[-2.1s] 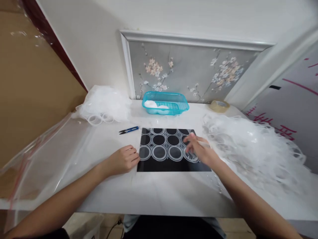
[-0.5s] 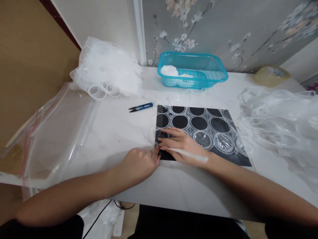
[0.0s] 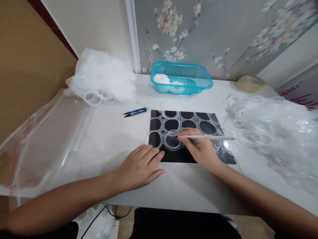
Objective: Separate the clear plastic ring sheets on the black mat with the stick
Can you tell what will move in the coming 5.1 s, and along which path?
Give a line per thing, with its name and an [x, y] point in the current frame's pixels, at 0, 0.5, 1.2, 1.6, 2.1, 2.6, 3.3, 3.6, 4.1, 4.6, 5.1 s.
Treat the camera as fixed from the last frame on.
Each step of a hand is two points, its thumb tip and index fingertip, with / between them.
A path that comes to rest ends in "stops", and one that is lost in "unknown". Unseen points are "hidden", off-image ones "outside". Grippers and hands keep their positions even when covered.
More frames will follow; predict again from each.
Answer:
white stick with blade tip: [205, 137] [201, 139] [247, 138] [221, 143] [221, 143] [278, 134] [244, 145] [233, 152] [288, 154] [267, 147] [258, 166]
left hand: [165, 170]/[162, 155] [172, 185]/[171, 158] [170, 188]/[171, 160] [198, 182]/[193, 157] [198, 175]/[191, 155] [197, 178]/[192, 158] [219, 176]/[212, 155] [220, 176]/[212, 154] [224, 175]/[220, 157] [240, 176]/[234, 155] [239, 175]/[235, 154]
right hand: [182, 135]/[178, 135] [179, 143]/[176, 144] [209, 125]/[202, 122] [200, 143]/[194, 143] [198, 144]/[194, 144] [240, 122]/[231, 120] [223, 143]/[215, 143] [219, 148]/[211, 145] [259, 139]/[248, 136] [246, 144]/[234, 144] [241, 149]/[232, 144]

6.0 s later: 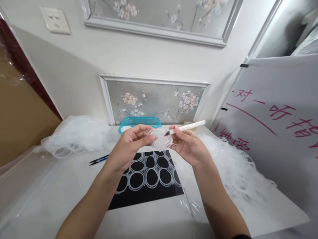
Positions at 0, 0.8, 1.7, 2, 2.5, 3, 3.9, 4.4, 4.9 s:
white stick with blade tip: [186, 127] hidden [140, 175] [139, 176] [140, 194] [173, 155] [156, 176] [153, 210] [173, 166]
left hand: [158, 137]/[155, 132] [137, 171]/[135, 168] [123, 228]/[123, 216] [122, 227]/[122, 215] [123, 226]/[124, 213] [122, 227]/[122, 215] [138, 225]/[137, 204] [138, 223]/[136, 202] [137, 223]/[135, 206]

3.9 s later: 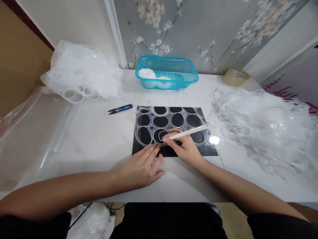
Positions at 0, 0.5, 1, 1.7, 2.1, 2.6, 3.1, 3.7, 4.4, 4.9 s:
white stick with blade tip: [186, 133] [182, 163] [213, 125] [194, 124] [192, 122] [205, 111] [206, 106] [255, 98] [201, 132] [199, 134]
clear plastic ring sheet: [170, 125] [171, 125] [170, 125] [170, 127] [169, 122] [163, 131] [163, 131] [163, 131] [169, 125] [169, 125]
bunch of clear plastic rings: hidden hidden hidden hidden hidden [186, 126] [171, 130] [209, 133] hidden hidden
left hand: [165, 172]/[162, 155] [165, 171]/[161, 153] [164, 170]/[159, 156] [162, 119]/[161, 120] [135, 105]/[135, 107] [154, 75]/[142, 85] unknown
right hand: [165, 140]/[162, 141] [164, 150]/[157, 150] [190, 123]/[184, 123] [177, 128]/[171, 129] [175, 128]/[171, 130] [192, 102]/[185, 106] [196, 98]/[176, 105] [267, 78]/[242, 87] [183, 137]/[180, 136] [183, 137]/[180, 136]

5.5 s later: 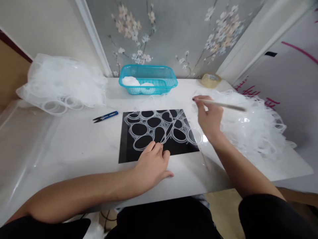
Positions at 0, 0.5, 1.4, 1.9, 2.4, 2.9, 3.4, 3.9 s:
white stick with blade tip: [221, 104] [209, 131] [193, 135] [200, 146] [220, 138] [215, 138] [281, 107] [226, 138]
bunch of clear plastic rings: [184, 125] [205, 141] hidden hidden hidden hidden hidden [234, 146]
left hand: [172, 174]/[162, 158] [180, 171]/[178, 153] [180, 168]/[178, 150] [180, 168]/[179, 150] [192, 172]/[190, 152] [197, 164]/[193, 147] [196, 166]/[193, 148] [168, 101]/[168, 102]
right hand: [194, 105]/[187, 104] [215, 124]/[207, 126] [185, 136]/[180, 138] [194, 133]/[187, 130] [203, 138]/[197, 138] [200, 138]/[194, 137] [251, 99]/[240, 100] [244, 128]/[246, 126]

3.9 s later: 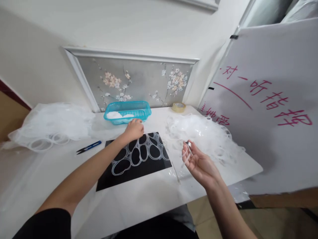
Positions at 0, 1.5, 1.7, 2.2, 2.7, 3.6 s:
white stick with blade tip: [188, 153] [124, 150] [126, 148] stops
bunch of clear plastic rings: [187, 158] [99, 96] [105, 100] [131, 109] [131, 105] [123, 101]
left hand: [144, 129]/[144, 130] [90, 87]/[97, 96] [102, 91]/[106, 100] [129, 118]/[129, 119] [127, 108]/[127, 117] [85, 83]/[124, 97]
right hand: [190, 143]/[190, 142] [121, 150]/[120, 151] [119, 106]/[114, 111] [151, 94]/[129, 99] [153, 94]/[131, 96] [127, 117]/[124, 115]

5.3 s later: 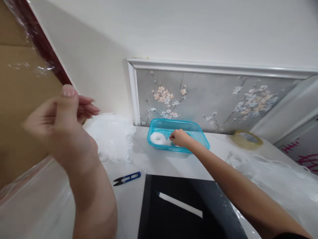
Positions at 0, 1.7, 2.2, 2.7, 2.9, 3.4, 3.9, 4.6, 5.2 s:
white stick with blade tip: [180, 204] hidden outside hidden hidden hidden hidden outside [259, 182]
clear plastic ring sheet: hidden [96, 130] [136, 195] hidden hidden outside outside outside [186, 206]
bunch of clear plastic rings: [172, 141] [178, 144] [178, 144] hidden hidden hidden hidden hidden hidden
left hand: [127, 123]/[121, 121] [96, 109]/[101, 109] unknown

